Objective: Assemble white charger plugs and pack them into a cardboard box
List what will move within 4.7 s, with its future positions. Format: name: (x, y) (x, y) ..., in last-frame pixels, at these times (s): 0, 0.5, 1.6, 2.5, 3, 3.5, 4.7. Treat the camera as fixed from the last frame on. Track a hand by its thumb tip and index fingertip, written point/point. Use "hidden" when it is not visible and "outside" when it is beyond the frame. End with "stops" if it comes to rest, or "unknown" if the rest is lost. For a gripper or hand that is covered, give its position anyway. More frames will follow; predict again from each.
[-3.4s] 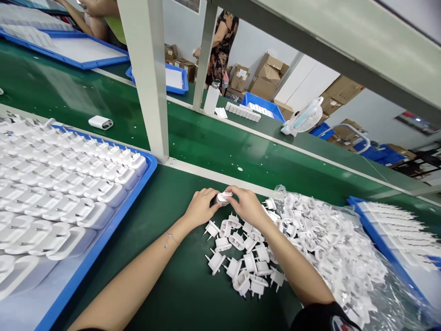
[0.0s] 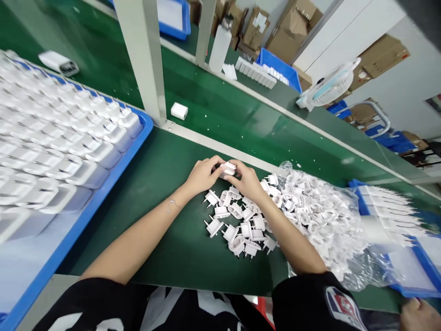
white charger body: (227, 171) (164, 241) (42, 232) stops
white charger body: (179, 111) (179, 111) (208, 133) (219, 188) (220, 183) stops
white charger body: (59, 63) (59, 63) (59, 63) (59, 63) (59, 63) (59, 63) (214, 167)
white two-pin plug cap: (229, 166) (161, 233) (28, 230) stops
left hand: (224, 169)/(226, 167) (148, 267)/(141, 243) (2, 278)/outside (118, 270)/(138, 296) (168, 275)/(180, 301) unknown
right hand: (227, 176)/(227, 166) (222, 211)/(212, 184) (213, 136)/(208, 127) (213, 212)/(208, 201) unknown

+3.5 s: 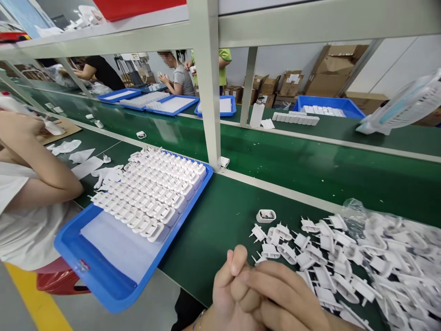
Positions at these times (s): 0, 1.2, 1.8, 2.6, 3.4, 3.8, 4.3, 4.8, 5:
white charger body: (225, 162) (257, 199) (267, 201) (262, 201) stops
white two-pin plug cap: hidden hidden hidden (278, 204) (262, 201) stops
right hand: (269, 307)/(259, 318) (252, 194)/(264, 202) (294, 234)/(279, 222) (282, 203)/(283, 202) (269, 201)/(261, 199) (268, 201)/(262, 198) (269, 200)/(264, 201) (270, 203)/(262, 201) (266, 202)/(261, 199)

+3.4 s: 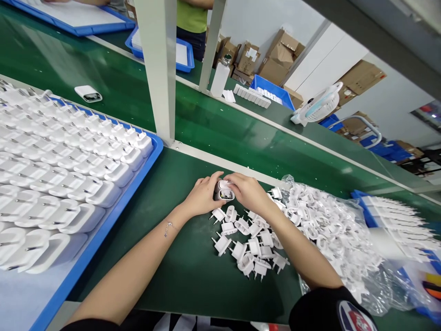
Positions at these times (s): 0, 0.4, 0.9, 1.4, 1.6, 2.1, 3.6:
white two-pin plug cap: hidden hidden hidden hidden hidden (259, 198) (228, 199)
left hand: (224, 202)/(225, 173) (224, 202)/(226, 174) (222, 187)/(226, 179) (223, 185)/(223, 184) (223, 185)/(223, 183) (222, 202)/(210, 200) (224, 207)/(221, 200)
right hand: (231, 184)/(223, 181) (230, 184)/(223, 180) (230, 183)/(225, 183) (231, 186)/(223, 183) (228, 185)/(222, 182) (260, 193)/(260, 191) (233, 200)/(230, 198)

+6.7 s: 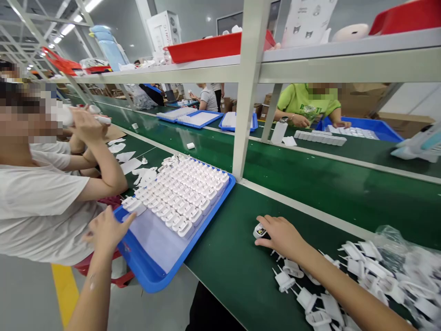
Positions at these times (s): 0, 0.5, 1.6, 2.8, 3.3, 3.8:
white charger body: (260, 231) (262, 229) (276, 219) (279, 220) (281, 221) (187, 233)
white two-pin plug cap: hidden (298, 249) (285, 210) (280, 215) (281, 216) (175, 231)
left hand: (138, 213)/(119, 206) (217, 254)/(214, 228) (277, 225)/(278, 220) (276, 220)/(278, 217) (275, 220)/(278, 215) (181, 237)/(177, 226)
right hand: (257, 238)/(258, 226) (300, 239)/(301, 235) (286, 216)/(284, 208) (282, 218)/(281, 217) (283, 226)/(281, 217) (289, 252)/(280, 226)

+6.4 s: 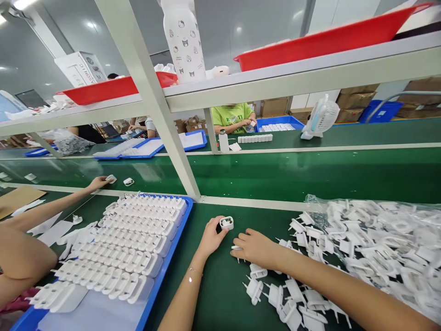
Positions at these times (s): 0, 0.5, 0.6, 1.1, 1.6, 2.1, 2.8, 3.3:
white charger body: (227, 223) (226, 222) (226, 223) (223, 219) (224, 222) (222, 222) (220, 220) (226, 234)
white two-pin plug cap: (237, 249) (238, 211) (237, 213) (235, 208) (224, 216) (223, 217) (224, 217) (221, 223)
left hand: (227, 229)/(227, 218) (227, 227)/(227, 221) (226, 227)/(227, 220) (230, 225)/(224, 208) (225, 226)/(220, 210) (225, 227)/(222, 212) (223, 222)/(224, 222) (224, 234)/(224, 224)
right hand: (246, 251)/(237, 254) (237, 209)/(239, 214) (237, 210)/(239, 212) (235, 208)/(236, 207) (226, 214)/(223, 217) (226, 216)/(224, 217) (230, 217)/(229, 219) (227, 214)/(224, 218)

